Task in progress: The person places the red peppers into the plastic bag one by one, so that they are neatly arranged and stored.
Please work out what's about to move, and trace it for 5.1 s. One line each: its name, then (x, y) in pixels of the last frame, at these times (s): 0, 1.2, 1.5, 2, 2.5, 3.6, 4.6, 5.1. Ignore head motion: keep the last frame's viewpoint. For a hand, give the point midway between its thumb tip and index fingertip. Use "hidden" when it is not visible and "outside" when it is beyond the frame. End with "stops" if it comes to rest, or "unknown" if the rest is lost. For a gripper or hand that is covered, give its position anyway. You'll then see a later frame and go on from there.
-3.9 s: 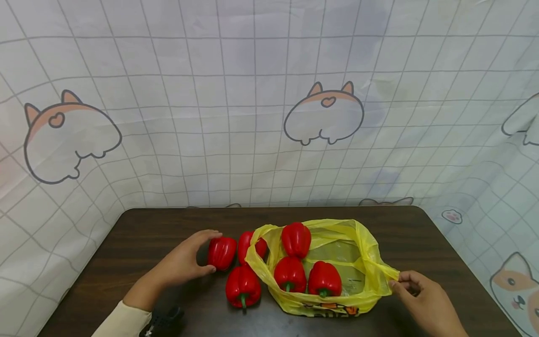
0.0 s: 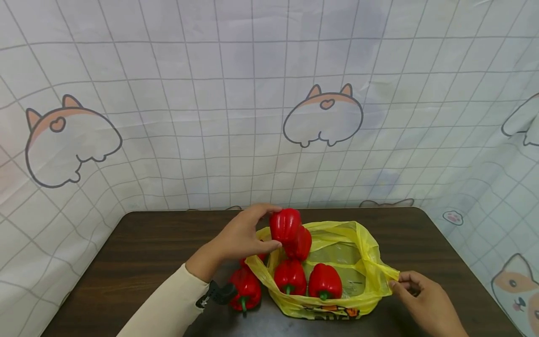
red bell pepper: (286, 227) (311, 234) (314, 237) (318, 238) (320, 243) (316, 248) stops
left hand: (279, 226) (305, 232) (308, 234) (312, 236) (315, 240) (309, 244) (266, 234) (243, 242)

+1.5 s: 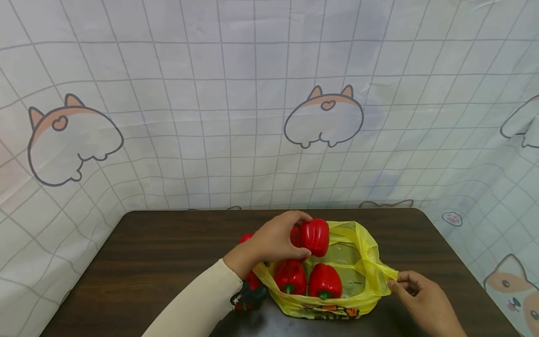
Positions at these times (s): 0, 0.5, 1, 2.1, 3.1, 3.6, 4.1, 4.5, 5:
red bell pepper: (314, 237) (318, 239) (320, 243) (316, 248) stops
left hand: (309, 234) (312, 236) (315, 240) (309, 244) (267, 234) (244, 242) (234, 259) (233, 273) (237, 280)

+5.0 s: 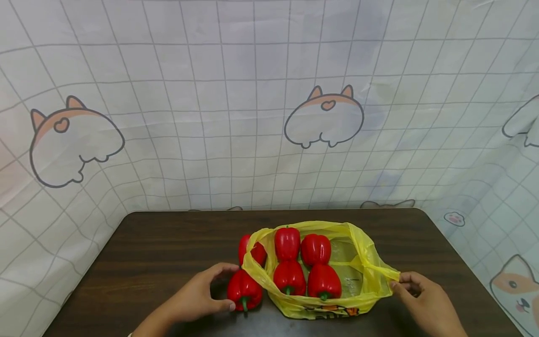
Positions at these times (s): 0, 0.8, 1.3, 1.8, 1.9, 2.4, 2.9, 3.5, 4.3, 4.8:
red bell pepper: (244, 290) (243, 291) (231, 275) (227, 261) (227, 259) (239, 255) (263, 257) (284, 259) (308, 261) (322, 263)
left hand: (238, 280) (239, 283) (227, 271) (223, 259) (223, 258) (234, 254) (259, 258) (279, 257) (302, 260) (316, 263)

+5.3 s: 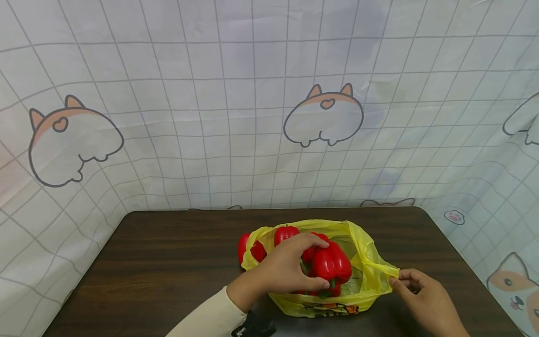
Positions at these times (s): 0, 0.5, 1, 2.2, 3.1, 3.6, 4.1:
red bell pepper: (332, 263) (341, 264) (348, 266) (356, 269) (352, 276) stops
left hand: (325, 262) (333, 263) (341, 263) (351, 267) (347, 273) (327, 262) (297, 248)

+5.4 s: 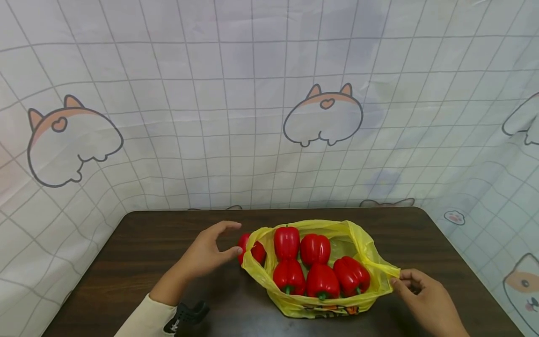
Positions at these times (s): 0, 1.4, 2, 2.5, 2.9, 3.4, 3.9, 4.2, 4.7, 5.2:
red bell pepper: (251, 249) (249, 247) (235, 234) (237, 221) (254, 217) (277, 219) (292, 227) (301, 229) (318, 236) (329, 239)
left hand: (243, 236) (248, 246) (233, 235) (235, 222) (250, 219) (273, 221) (289, 227) (298, 228) (315, 235) (325, 239)

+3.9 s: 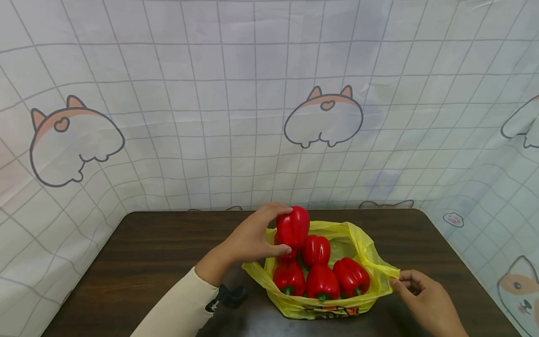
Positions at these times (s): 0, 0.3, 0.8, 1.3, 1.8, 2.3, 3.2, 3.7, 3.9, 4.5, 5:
red bell pepper: (292, 227) (302, 230) (318, 237) (328, 241) (332, 240) (336, 238) (344, 246) (339, 242) (340, 239) (345, 243) (344, 244)
left hand: (289, 228) (298, 229) (315, 236) (325, 240) (329, 240) (333, 238) (342, 245) (336, 240) (337, 239) (341, 242) (339, 243)

